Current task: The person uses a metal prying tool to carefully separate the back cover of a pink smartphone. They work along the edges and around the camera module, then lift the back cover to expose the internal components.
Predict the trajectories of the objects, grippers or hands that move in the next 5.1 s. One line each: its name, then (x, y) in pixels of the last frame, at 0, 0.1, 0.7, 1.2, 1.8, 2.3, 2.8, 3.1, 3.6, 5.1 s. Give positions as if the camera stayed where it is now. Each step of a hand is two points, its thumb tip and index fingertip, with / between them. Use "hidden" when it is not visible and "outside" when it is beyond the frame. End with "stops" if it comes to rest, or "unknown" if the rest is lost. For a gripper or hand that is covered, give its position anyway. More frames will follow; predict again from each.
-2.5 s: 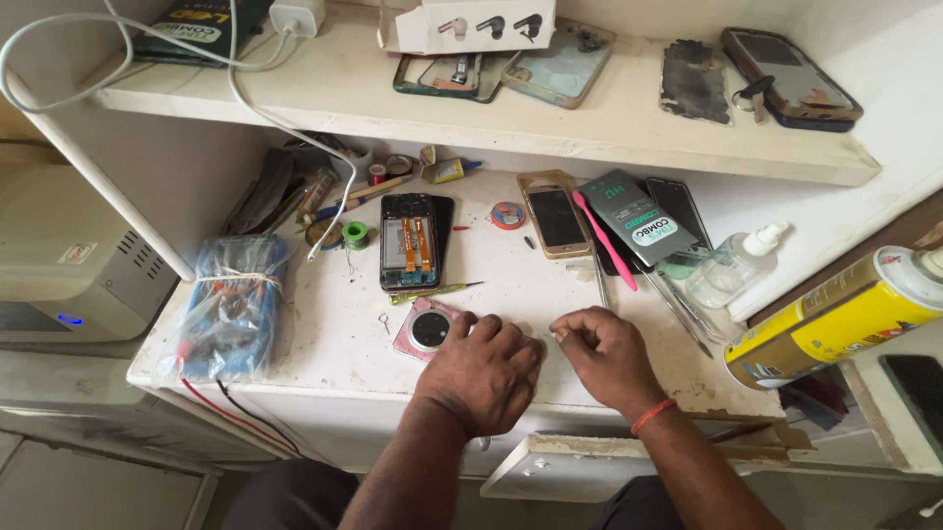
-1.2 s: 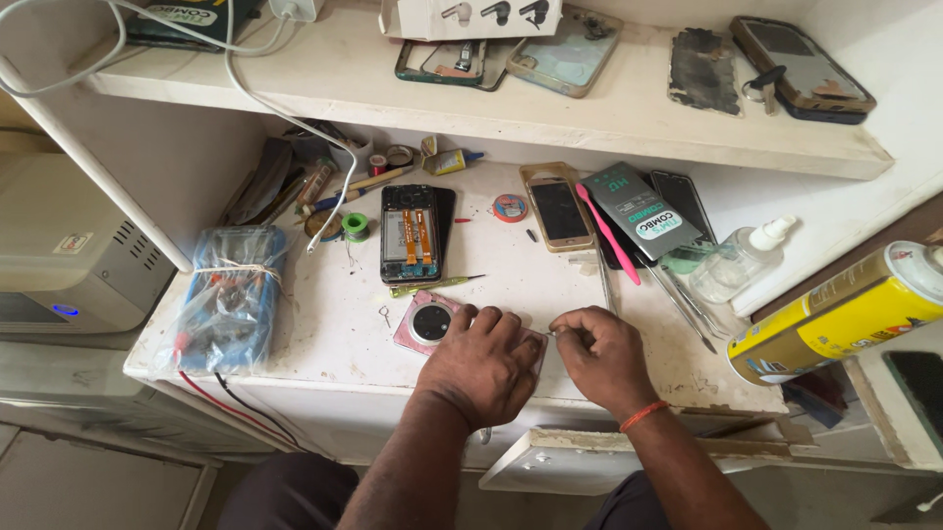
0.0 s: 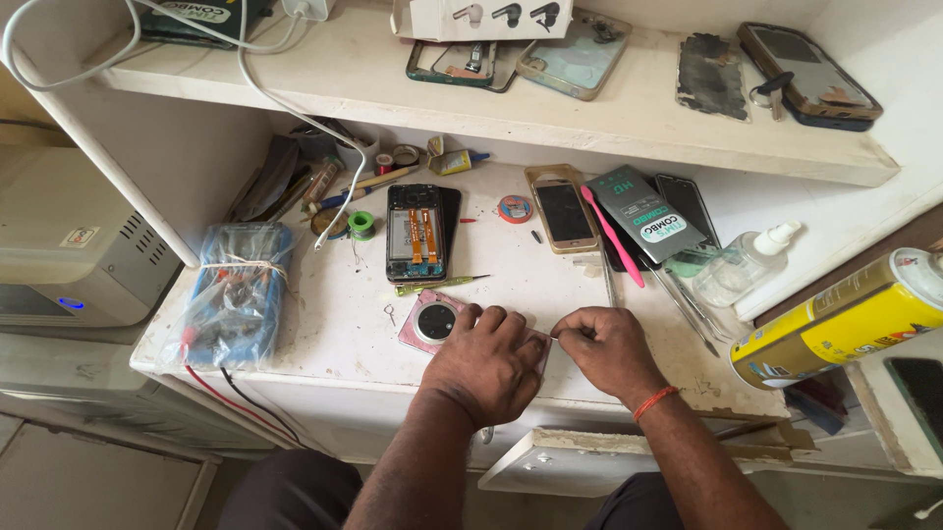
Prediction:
small metal prying tool: (550, 336) (550, 336) (548, 330) (547, 332) (568, 333) (565, 310) (556, 297) (548, 295) (544, 296) (541, 300)
left hand: (535, 369)/(532, 347) (534, 370)/(533, 347) (530, 370)/(534, 341) (531, 369)/(532, 343) (533, 368)/(530, 323) (531, 359)/(535, 322) (529, 351)/(529, 313) (527, 352)/(528, 313) stops
right hand: (564, 336)/(556, 337) (565, 336)/(558, 338) (563, 330)/(555, 331) (565, 333)/(557, 333) (575, 330)/(571, 327) (573, 313)/(571, 306) (562, 297)/(563, 291) (550, 298)/(551, 293) (549, 301)/(550, 296) (547, 307)/(547, 303)

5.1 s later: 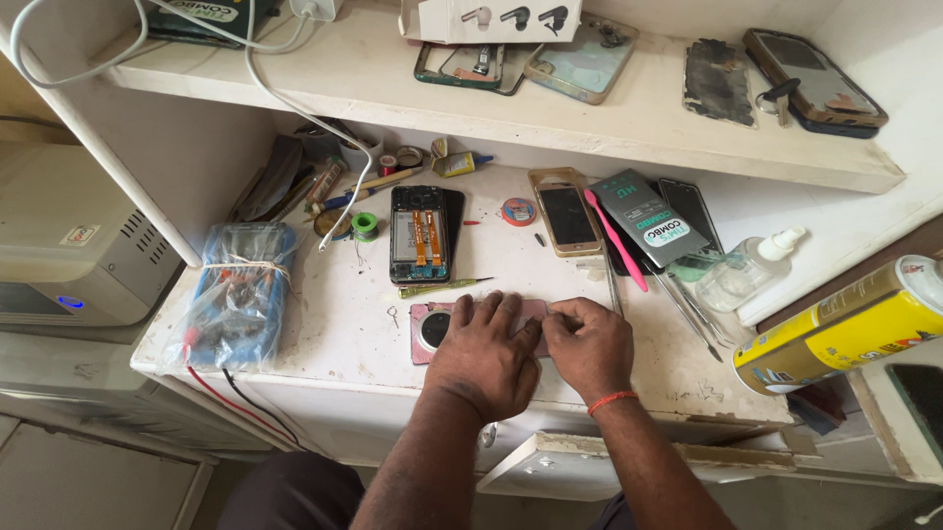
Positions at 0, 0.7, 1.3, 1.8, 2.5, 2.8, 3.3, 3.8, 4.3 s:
small metal prying tool: (547, 308) (548, 318) (547, 322) (547, 324) (553, 341) (554, 344) (556, 351) (560, 362) (579, 328)
right hand: (552, 314)/(553, 311) (552, 322)/(555, 319) (552, 326)/(554, 323) (554, 327)/(553, 324) (559, 344)/(559, 338) (560, 348)/(560, 341) (563, 354)/(563, 348) (567, 367)/(565, 361) (583, 334)/(583, 330)

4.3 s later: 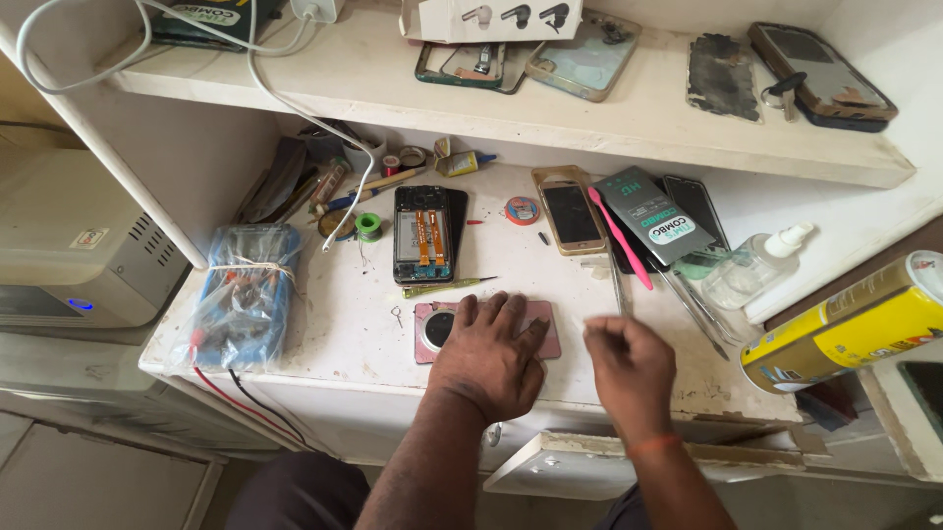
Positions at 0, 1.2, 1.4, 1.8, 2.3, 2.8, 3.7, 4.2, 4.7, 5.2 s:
small metal prying tool: (584, 325) (551, 303) (551, 303) (551, 303) (551, 309) (553, 319) (558, 332) (559, 334) stops
right hand: (588, 331)/(588, 327) (562, 309)/(558, 303) (561, 309)/(556, 304) (561, 311)/(557, 306) (563, 316)/(557, 312) (565, 324)/(559, 320) (568, 339)/(563, 334) stops

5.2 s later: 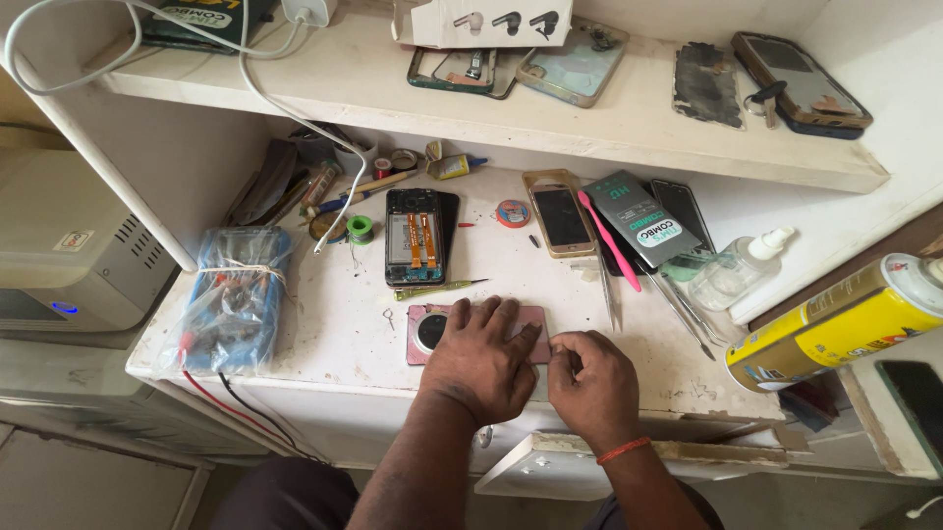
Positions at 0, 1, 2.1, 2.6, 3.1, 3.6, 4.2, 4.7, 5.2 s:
pink smartphone: (477, 334) (477, 334) (484, 310) (507, 335) (523, 346) (525, 361) stops
small metal prying tool: (550, 344) (551, 366) (554, 308) (549, 307) (555, 303) (555, 291) (538, 291) stops
left hand: (527, 369)/(529, 324) (526, 365)/(528, 322) (514, 353)/(491, 295) (508, 354)/(495, 317) (505, 359)/(518, 311) (520, 360)/(519, 309) (517, 351)/(517, 307) stops
right hand: (560, 349)/(555, 343) (569, 372)/(560, 363) (565, 314)/(568, 305) (560, 325)/(551, 302) (561, 317)/(566, 298) (562, 295)/(562, 289) (548, 295)/(544, 287) stops

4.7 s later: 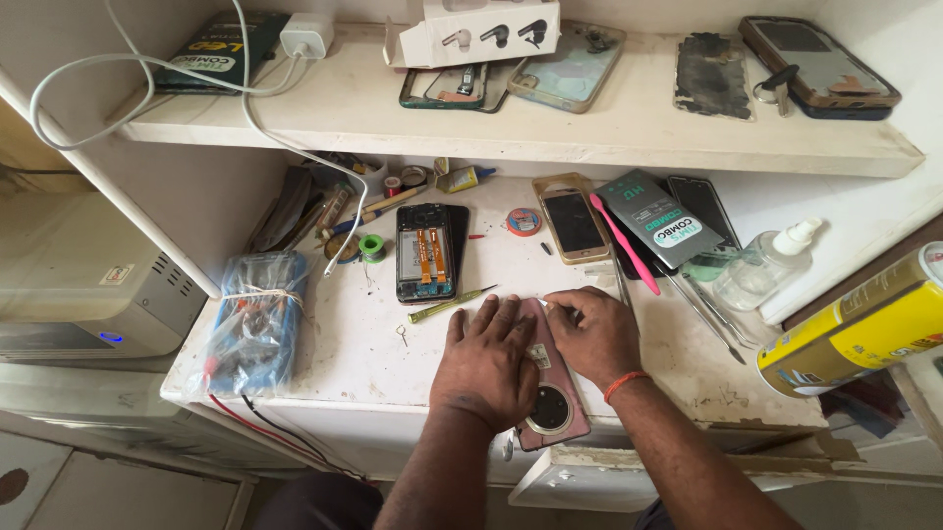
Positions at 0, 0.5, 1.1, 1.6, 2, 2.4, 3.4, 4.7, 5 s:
small metal prying tool: (542, 300) (542, 301) (545, 307) (552, 324) (555, 332) (556, 341) (574, 376) (581, 399) (583, 402)
right hand: (553, 307)/(551, 299) (555, 305)/(550, 302) (555, 313)/(552, 308) (562, 329)/(556, 322) (566, 336)/(559, 330) (567, 344)/(562, 340) (584, 378)/(578, 370) (594, 403)/(587, 395) (598, 405)/(591, 399)

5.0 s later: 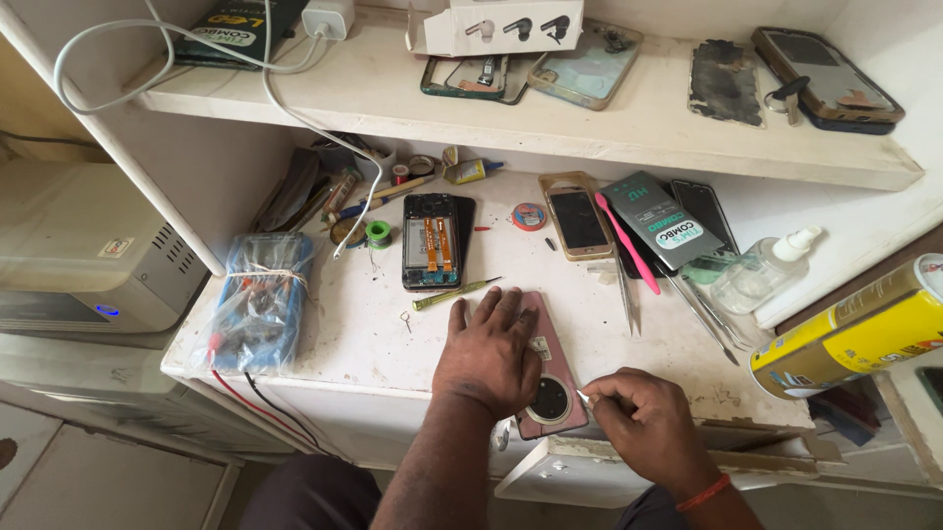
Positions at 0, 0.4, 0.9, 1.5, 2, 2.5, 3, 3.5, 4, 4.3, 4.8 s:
small metal prying tool: (582, 396) (586, 404) (603, 368) (551, 289) (544, 294) (543, 294) (542, 296) (548, 314) (569, 360) (577, 383) (590, 412)
right hand: (597, 399)/(590, 393) (601, 410)/(595, 401) (615, 383)/(615, 377) (561, 290)/(556, 285) (554, 296)/(550, 292) (555, 296)/(549, 291) (553, 302)/(548, 297) (558, 315)/(554, 311) (580, 359)/(573, 352) (589, 385)/(582, 376) (603, 415)/(597, 406)

